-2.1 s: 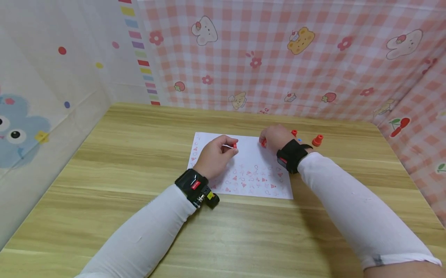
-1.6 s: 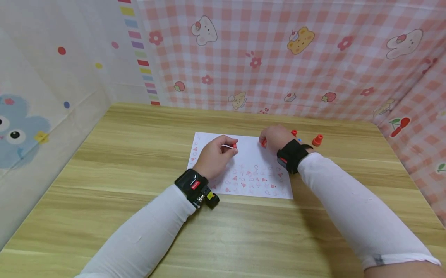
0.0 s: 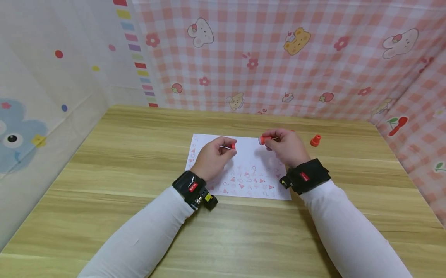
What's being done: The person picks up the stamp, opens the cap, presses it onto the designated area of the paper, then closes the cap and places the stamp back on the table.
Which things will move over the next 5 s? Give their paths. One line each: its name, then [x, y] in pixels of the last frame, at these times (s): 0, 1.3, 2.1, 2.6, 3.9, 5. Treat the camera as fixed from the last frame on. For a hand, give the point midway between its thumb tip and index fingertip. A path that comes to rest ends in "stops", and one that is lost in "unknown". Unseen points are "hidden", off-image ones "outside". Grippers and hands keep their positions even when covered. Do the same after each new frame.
orange-red stamp: [264, 140] [251, 147] [248, 150] [247, 150] stops
orange-red stamp cap: [233, 146] [239, 147] [241, 149] [241, 150] stops
left hand: [235, 147] [239, 148] [241, 150] [241, 150] [242, 151] [242, 153]
right hand: [261, 139] [250, 148] [248, 150] stops

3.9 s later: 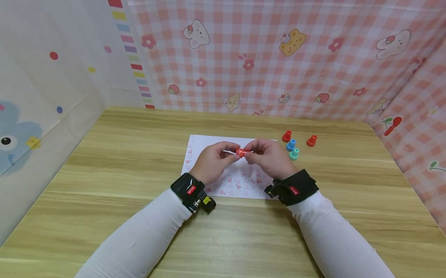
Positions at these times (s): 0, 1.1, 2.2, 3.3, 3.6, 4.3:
orange-red stamp: [242, 153] [242, 154] [309, 140] [316, 147] stops
orange-red stamp cap: [238, 152] [238, 153] [306, 140] [315, 151] stops
left hand: [238, 152] [239, 154] [226, 154] unknown
right hand: [243, 153] [242, 152] [303, 136] [310, 144] [310, 145] [300, 132]

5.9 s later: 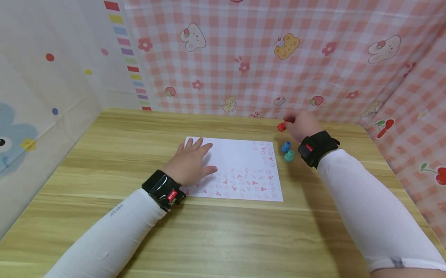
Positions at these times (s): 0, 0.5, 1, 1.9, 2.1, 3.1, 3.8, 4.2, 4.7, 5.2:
red stamp: [282, 127] [269, 131] [258, 138] [238, 152] stops
red stamp cap: [280, 128] [265, 132] [253, 139] [234, 153] [235, 155] [233, 151] stops
left hand: [214, 155] [227, 150] [231, 147] [234, 153] stops
right hand: [280, 122] [270, 128] [259, 135] [241, 149] [240, 149] [235, 151] stops

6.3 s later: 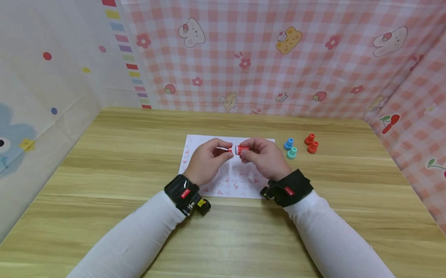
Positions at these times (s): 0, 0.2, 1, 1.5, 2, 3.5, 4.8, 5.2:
red stamp: [242, 150] [244, 147] [260, 137] [259, 143] [258, 148] stops
right hand: [238, 150] [241, 146] [257, 135] [255, 141] [254, 145] stops

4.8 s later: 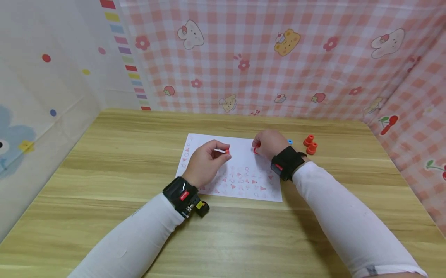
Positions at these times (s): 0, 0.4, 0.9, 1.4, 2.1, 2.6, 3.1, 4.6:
red stamp: [256, 150] [256, 149] [259, 143] [261, 137] [252, 145] [244, 151] [239, 153] [237, 154]
right hand: [251, 149] [252, 149] [254, 143] [257, 137] [248, 145] [241, 149] [237, 152] [235, 154]

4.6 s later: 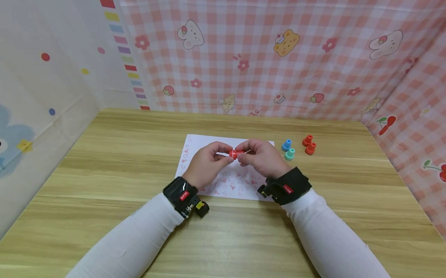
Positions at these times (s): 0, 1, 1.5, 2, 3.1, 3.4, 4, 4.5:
red stamp: [236, 154] [235, 155] [235, 153] [252, 141] [313, 148] [314, 154] [312, 157] [312, 157]
red stamp cap: [231, 154] [231, 154] [231, 153] [247, 142] [310, 149] [313, 157] [312, 160] [311, 160]
right hand: [234, 153] [234, 155] [234, 153] [250, 141] [309, 147] [310, 151] stops

